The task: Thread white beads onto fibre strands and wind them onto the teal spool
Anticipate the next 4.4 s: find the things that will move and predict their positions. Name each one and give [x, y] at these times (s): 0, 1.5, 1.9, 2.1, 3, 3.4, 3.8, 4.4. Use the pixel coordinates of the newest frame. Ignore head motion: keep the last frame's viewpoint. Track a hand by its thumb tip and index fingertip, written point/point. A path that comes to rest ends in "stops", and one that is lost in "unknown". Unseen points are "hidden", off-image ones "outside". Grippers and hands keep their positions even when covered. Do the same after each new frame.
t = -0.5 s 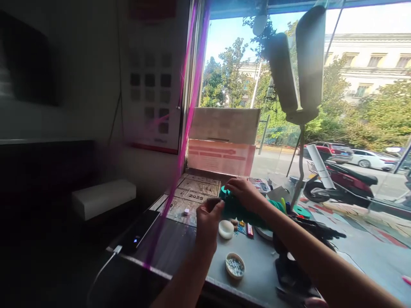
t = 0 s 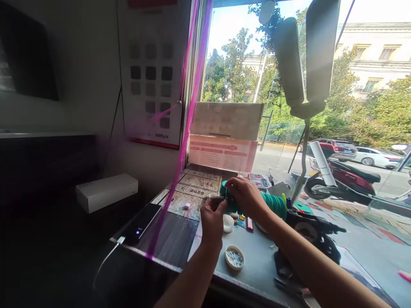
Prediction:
small grey pad: [217, 202] [215, 227] [220, 229] [220, 227] [223, 206] [223, 207] [202, 215] hidden
left hand: [228, 200]/[226, 200] [226, 228]/[227, 236] [232, 239]/[230, 239] [232, 235]/[230, 239] [231, 205]/[231, 209] [231, 205]/[231, 208] [207, 214]/[212, 221] [234, 254]/[234, 240]
right hand: [228, 185]/[223, 188] [220, 222]/[221, 231] [234, 235]/[234, 244] [236, 234]/[235, 241] [233, 193]/[235, 197] [232, 198]/[235, 196] [229, 209]/[230, 206] [214, 244]/[212, 249]

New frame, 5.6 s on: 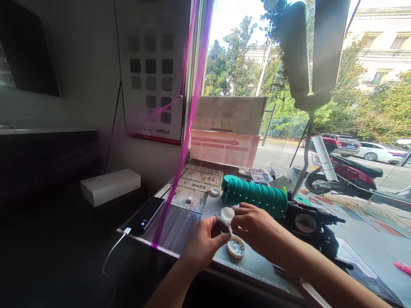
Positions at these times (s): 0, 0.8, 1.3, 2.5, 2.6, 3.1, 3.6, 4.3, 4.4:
small grey pad: [222, 225] [229, 203] [230, 201] [228, 219] [225, 218] [232, 221] [234, 202] [238, 207] [239, 207]
left hand: [233, 234]/[231, 233] [241, 200]/[239, 202] [240, 197]/[240, 199] [236, 218]/[241, 224] [239, 221]/[239, 223] [245, 230]/[243, 231] [246, 201]/[244, 204] [254, 206]/[250, 211] [258, 212]/[252, 216]
right hand: [233, 227]/[235, 239] [245, 185]/[244, 188] [244, 187]/[244, 191] [228, 213]/[228, 219] [232, 214]/[232, 223] [246, 224]/[246, 235] [253, 184]/[251, 186] [252, 207]/[251, 212] [256, 212]/[254, 221]

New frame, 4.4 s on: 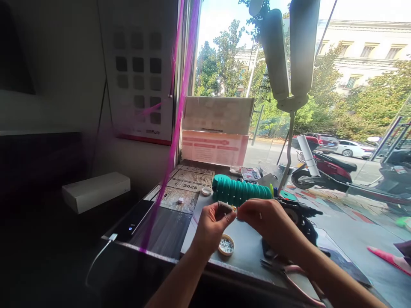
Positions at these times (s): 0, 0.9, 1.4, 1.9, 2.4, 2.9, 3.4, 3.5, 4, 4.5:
small grey pad: [224, 208] [227, 210] [224, 202] [225, 203] [210, 209] [220, 226] [216, 226] [215, 225] [222, 225] [226, 221]
left hand: [241, 212]/[236, 216] [241, 214]/[238, 217] [235, 197]/[234, 199] [234, 199]/[235, 202] [213, 207]/[220, 215] [229, 225]/[235, 226] [230, 225]/[231, 224] [229, 226]/[229, 225] [237, 231]/[234, 230] [241, 222]/[236, 227]
right hand: [240, 211]/[238, 220] [245, 211]/[242, 215] [236, 191]/[234, 193] [235, 196]/[234, 192] [232, 201]/[232, 203] [218, 227]/[216, 227] [220, 221]/[222, 229] [222, 221]/[224, 229] [232, 227]/[235, 237] [241, 217]/[243, 224]

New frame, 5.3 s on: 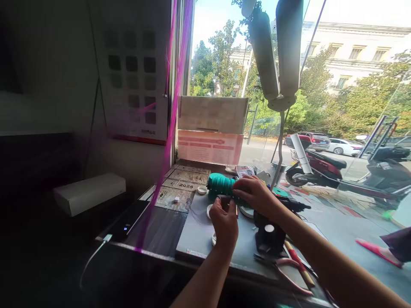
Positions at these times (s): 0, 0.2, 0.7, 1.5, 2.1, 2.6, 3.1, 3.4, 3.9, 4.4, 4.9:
small grey pad: [225, 202] [225, 202] [205, 204] [209, 221] [218, 223] [224, 203] [232, 201] [231, 201] [215, 205] [217, 213] [219, 222]
left hand: [233, 200]/[233, 202] [233, 199]/[234, 201] [210, 201]/[216, 208] [222, 221]/[222, 223] [230, 228]/[228, 228] [235, 201]/[234, 205] [241, 198]/[239, 200] [241, 199]/[241, 201] [219, 203]/[225, 211] [229, 220]/[233, 235] [234, 229]/[230, 228]
right hand: [232, 191]/[233, 192] [232, 195]/[233, 191] [229, 197]/[231, 196] [216, 217]/[218, 224] [230, 224]/[231, 235] [243, 185]/[243, 190] [243, 187]/[242, 191] [240, 192]/[242, 191] [238, 199]/[238, 198] [216, 219]/[216, 225] [229, 225]/[234, 235]

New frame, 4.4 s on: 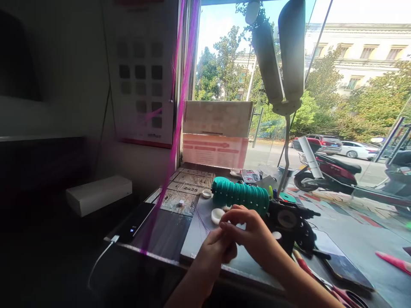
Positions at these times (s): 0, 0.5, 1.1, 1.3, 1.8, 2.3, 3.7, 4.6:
small grey pad: [222, 217] [225, 226] [238, 208] [243, 204] [247, 206] [245, 204] [230, 234] [248, 211]
left hand: [234, 225]/[238, 240] [239, 233]/[236, 233] [251, 209]/[248, 215] [254, 202]/[253, 206] [255, 205]/[256, 209] [251, 204]/[254, 209] [247, 243]/[244, 240] [259, 211]/[257, 215]
right hand: [221, 223]/[221, 229] [234, 229]/[239, 239] [255, 193]/[255, 198] [256, 192]/[258, 198] [256, 198]/[258, 199] [256, 197]/[260, 199] [238, 235]/[244, 246] [263, 194]/[264, 198]

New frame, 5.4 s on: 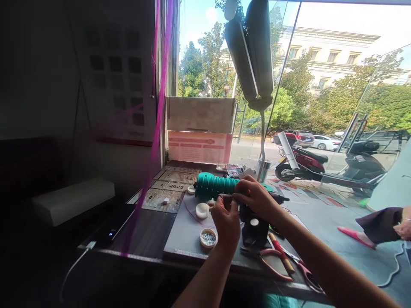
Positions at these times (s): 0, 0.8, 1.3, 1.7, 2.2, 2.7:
small grey pad: [227, 200] [219, 215] [213, 227] [218, 225] [233, 201] [233, 200]
left hand: [235, 199]/[236, 201] [228, 227]/[228, 251] [224, 235]/[222, 236] [231, 230]/[227, 234] [243, 198]/[243, 200] [242, 200]/[243, 202]
right hand: [233, 193]/[236, 194] [209, 228]/[209, 231] [223, 228]/[229, 240] [232, 226]/[235, 233] [240, 187]/[238, 188] [243, 194]/[240, 189]

